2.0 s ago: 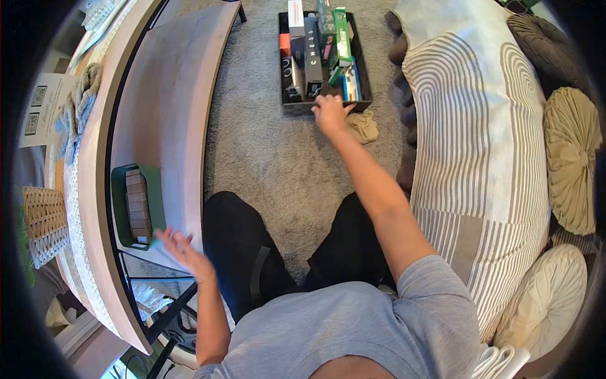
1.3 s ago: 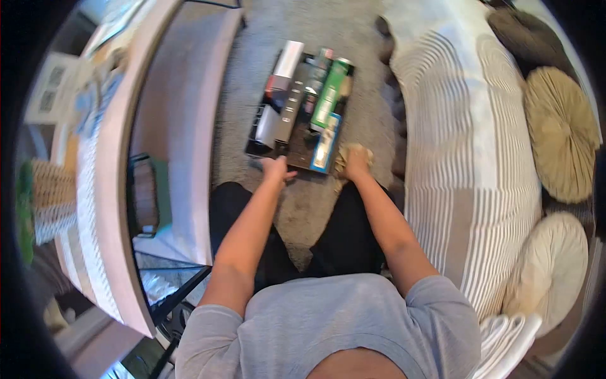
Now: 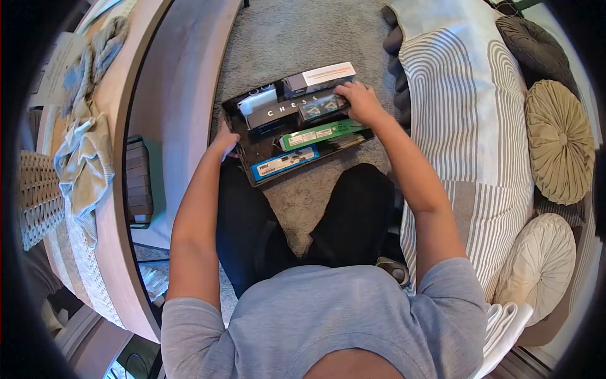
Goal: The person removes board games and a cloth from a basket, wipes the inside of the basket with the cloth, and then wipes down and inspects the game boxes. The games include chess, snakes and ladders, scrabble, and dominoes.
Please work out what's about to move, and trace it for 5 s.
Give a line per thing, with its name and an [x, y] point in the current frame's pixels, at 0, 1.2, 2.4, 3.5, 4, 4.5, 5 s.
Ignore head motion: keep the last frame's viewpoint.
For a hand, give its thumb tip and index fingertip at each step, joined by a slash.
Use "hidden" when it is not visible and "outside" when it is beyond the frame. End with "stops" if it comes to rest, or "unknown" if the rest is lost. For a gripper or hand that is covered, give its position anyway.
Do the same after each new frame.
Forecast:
black woven basket: [295, 128] [314, 167] stops
black and white chess box: [289, 110] [288, 101] [274, 51] stops
dark green Scrabble box: [322, 107] [368, 75] stops
light blue and yellow game box: [320, 78] [338, 72] [346, 38] stops
small orange box: [293, 31] [293, 31] [293, 31] [326, 52] [324, 57] stops
black box with circle pattern: [258, 100] [258, 100] [258, 100] [281, 45] [317, 102] [323, 207] [297, 226]
left hand: [241, 136]/[227, 118] [238, 139]/[236, 103] [262, 78]/[267, 61] [271, 57]/[282, 56] [284, 103]/[279, 95] [330, 264]/[295, 190] [289, 270]/[299, 208]
right hand: [350, 109]/[336, 93] [345, 79]/[343, 53] [322, 71]/[320, 60] [333, 50]/[337, 49] [337, 98]/[327, 87] [350, 204]/[329, 195] [326, 239]/[306, 236]

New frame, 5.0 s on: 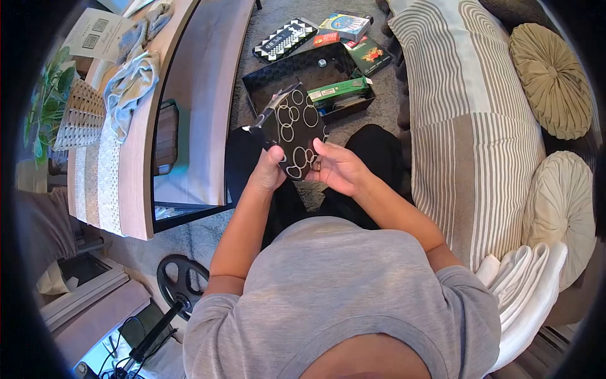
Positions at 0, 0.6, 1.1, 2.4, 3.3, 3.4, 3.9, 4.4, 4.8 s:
black box with circle pattern: [294, 131] [305, 125] [308, 134] [299, 141] [302, 147] [303, 146] [295, 153] [312, 147] [318, 126]
left hand: [279, 149]/[296, 120] [296, 133]/[294, 107] [304, 146]/[284, 108] [293, 154]/[306, 129] [296, 163]/[307, 121] [291, 167]/[304, 120] [259, 149]/[295, 140] [288, 200]/[313, 116] [309, 174]/[293, 90]
right hand: [318, 140]/[303, 145] [307, 146]/[318, 118] [311, 152]/[322, 126] [299, 163]/[318, 123] [299, 158]/[311, 113] [297, 158]/[314, 108] [317, 146]/[313, 126] [347, 139]/[335, 116] [344, 132]/[345, 109]

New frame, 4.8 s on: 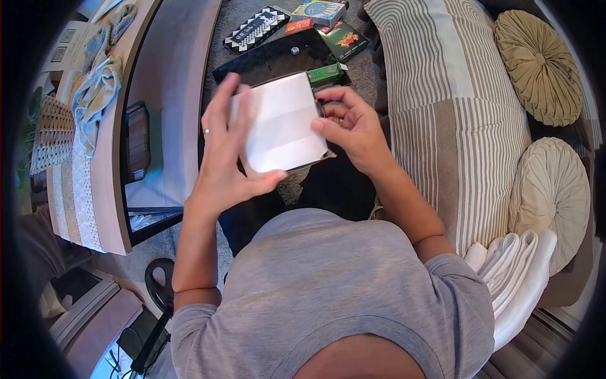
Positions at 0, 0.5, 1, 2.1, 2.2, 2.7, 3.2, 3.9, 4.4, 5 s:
black box with circle pattern: [282, 123] [275, 119] [273, 116] [281, 133] [278, 113] [257, 132] [273, 135] [267, 133] [272, 127] [277, 139]
left hand: [279, 173]/[254, 85] [266, 143]/[223, 103] [254, 137]/[235, 103] [237, 123]/[242, 99] [246, 129]/[226, 94] [230, 131]/[216, 103] [258, 115]/[230, 108] [235, 115]/[236, 97] [185, 131]/[230, 99] [199, 140]/[237, 120]
right hand: [314, 126]/[315, 100] [310, 118]/[311, 112] [307, 117]/[308, 104] [312, 110]/[300, 112] [313, 107]/[300, 110] [291, 149]/[273, 122] [288, 122]/[282, 122] [297, 116]/[288, 116] [345, 84]/[336, 85] [321, 118]/[323, 100]

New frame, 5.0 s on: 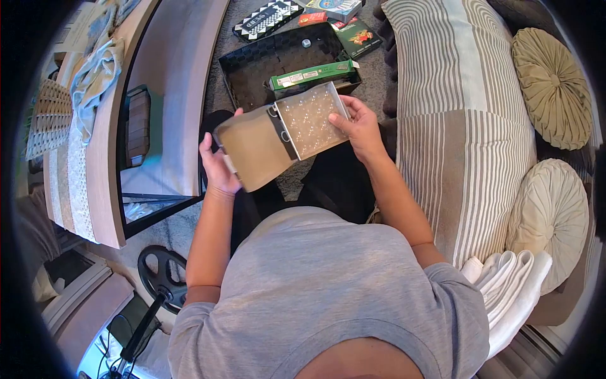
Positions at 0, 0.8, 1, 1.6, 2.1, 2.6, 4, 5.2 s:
black woven basket: [287, 66] [287, 66] [287, 66] [287, 66] [287, 66] [287, 66] [283, 59] [278, 54]
black box with circle pattern: [282, 135] [297, 136] [296, 138] stops
green snakes and ladders box: [313, 75] [313, 75] [308, 75] [356, 24] [367, 34] [372, 40] stops
blue dominoes box: hidden [279, 109] [279, 109] [279, 109] [279, 109] [286, 107] [306, 113] [342, 109]
stack of Uno cards: hidden [332, 88] [332, 88] [332, 88] [332, 88] [323, 90] [366, 95] [366, 95]
small white die: [306, 43] [306, 43] [306, 43] [306, 43] [306, 43] [306, 43] [306, 43] [300, 25]
left hand: [201, 131]/[242, 112] [278, 137]/[267, 137] [281, 132]/[274, 134] [361, 107]/[399, 82] [270, 83]/[272, 68] [276, 120]/[275, 96] [305, 110]/[306, 109] [342, 108]/[333, 93]
right hand: [330, 117]/[334, 98] [326, 110]/[325, 105] [331, 74]/[326, 67] [366, 28]/[371, 19] [370, 40]/[375, 32] [333, 91]/[320, 74] [339, 75]/[334, 76] [300, 31]/[307, 26]

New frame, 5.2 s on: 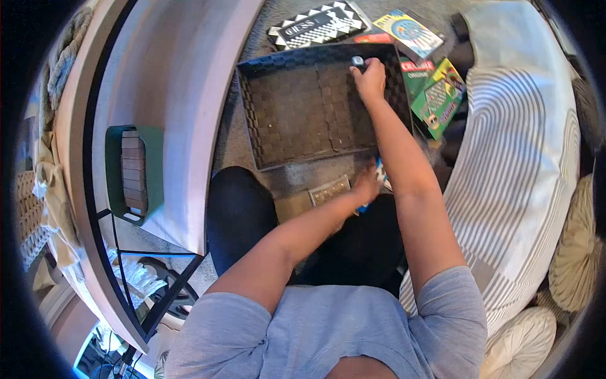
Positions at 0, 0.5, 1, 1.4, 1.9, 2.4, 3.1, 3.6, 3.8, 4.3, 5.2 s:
black woven basket: [320, 104] [320, 104] [334, 99] [346, 89] [307, 68] [413, 237] [408, 319] [414, 302] [391, 317] hidden [285, 167]
beige cleaning cloth: [57, 194] [57, 194] [57, 194] [56, 254] [555, 256] [227, 166] [377, 101] [162, 202] [242, 256] [500, 213] [396, 191]
blue dominoes box: [377, 180] [371, 197] stops
small white die: [358, 62] [435, 130] [413, 124] [397, 121] stops
left hand: [378, 181]/[373, 158] [252, 133]/[221, 116] [248, 108]/[229, 75] [340, 248]/[368, 207] [259, 134]/[349, 74] [206, 338]/[105, 302] unknown
right hand: [355, 67]/[367, 62] [432, 131]/[442, 126] unknown

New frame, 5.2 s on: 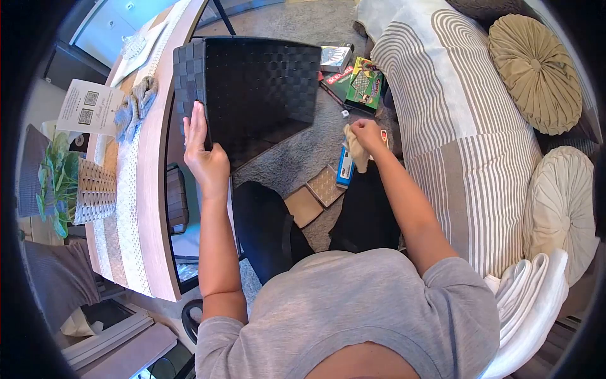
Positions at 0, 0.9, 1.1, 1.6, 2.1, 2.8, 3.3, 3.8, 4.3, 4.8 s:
black woven basket: [251, 99] [262, 123] [283, 122] [290, 154] [278, 132] [261, 135] [265, 121] [274, 120] [293, 103] [293, 103]
beige cleaning cloth: [356, 147] [312, 114] [254, 165] [357, 111] [373, 114] [375, 118] stops
black and white chess box: [269, 80] [269, 80] [269, 80] [269, 80] [269, 80] [271, 83] [261, 54] [298, 54] [261, 157] [230, 227]
left hand: [208, 147]/[200, 102] [214, 180]/[187, 137] [232, 170]/[213, 130] [244, 191]/[222, 164] [248, 172]/[223, 155] [249, 192]/[224, 167] [254, 179]/[226, 159] [275, 153]/[244, 143] [216, 166]/[205, 154] [194, 227]/[182, 206]
right hand: [348, 127]/[351, 128] [304, 122]/[307, 115] [260, 169]/[259, 166] [362, 98]/[352, 102] [377, 109]/[377, 103] [272, 86]/[282, 88] [268, 58]/[271, 56] [322, 47]/[316, 49] [280, 173]/[284, 149] [252, 216]/[244, 180]

